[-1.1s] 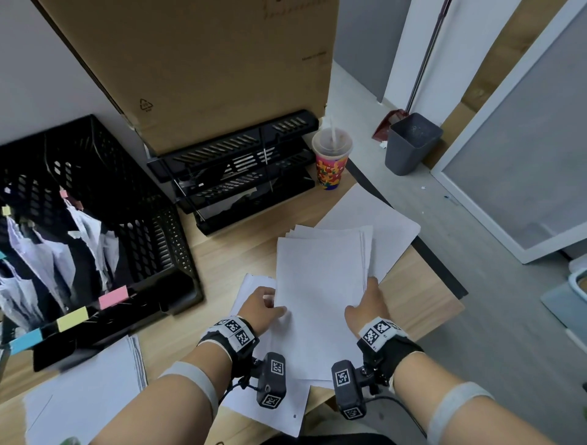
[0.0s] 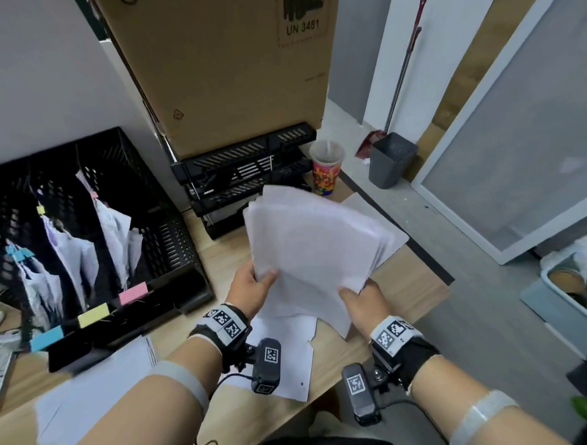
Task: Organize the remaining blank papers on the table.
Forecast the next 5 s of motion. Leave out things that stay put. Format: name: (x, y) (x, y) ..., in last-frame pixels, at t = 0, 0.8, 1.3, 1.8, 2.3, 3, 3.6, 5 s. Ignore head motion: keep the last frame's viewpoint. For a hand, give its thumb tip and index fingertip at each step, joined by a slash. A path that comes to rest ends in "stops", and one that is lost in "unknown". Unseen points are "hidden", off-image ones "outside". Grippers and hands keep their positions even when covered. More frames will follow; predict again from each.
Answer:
thick stack of white paper: (314, 252) (270, 333) (272, 330) (271, 331) (288, 322) (270, 233) (263, 250) outside
single white paper sheet: (383, 229) (348, 242) (348, 232) (286, 316) hidden hidden hidden hidden
left hand: (275, 270)/(275, 260) (240, 333)/(218, 319) (241, 332)/(223, 322) (237, 316)/(232, 333) (255, 320)/(243, 316) (231, 258)/(226, 242) (234, 280)/(233, 264) outside
right hand: (342, 288)/(340, 282) (331, 299)/(341, 268) (360, 270)/(342, 258) (331, 339)/(304, 338) (318, 320)/(312, 309) (312, 252)/(305, 245) (304, 261)/(302, 263) (141, 421)/(157, 404)

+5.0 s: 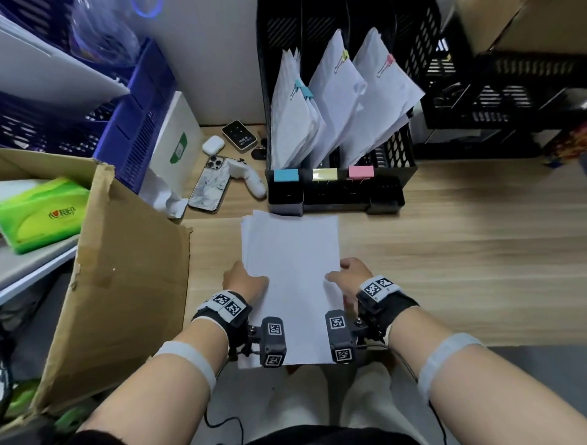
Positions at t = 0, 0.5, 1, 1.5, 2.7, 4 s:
thick stack of white paper: (293, 284) (295, 279) (360, 183) (366, 232) (479, 92) (443, 74)
left hand: (264, 277)/(256, 269) (264, 276)/(264, 256) (307, 205)/(303, 174) (324, 229)/(326, 229) (410, 157)/(391, 133) (381, 117)/(383, 101)
right hand: (329, 276)/(335, 272) (330, 274)/(334, 265) (406, 213)/(405, 195) (386, 269)/(390, 254) (509, 138)/(494, 135) (463, 61)/(469, 54)

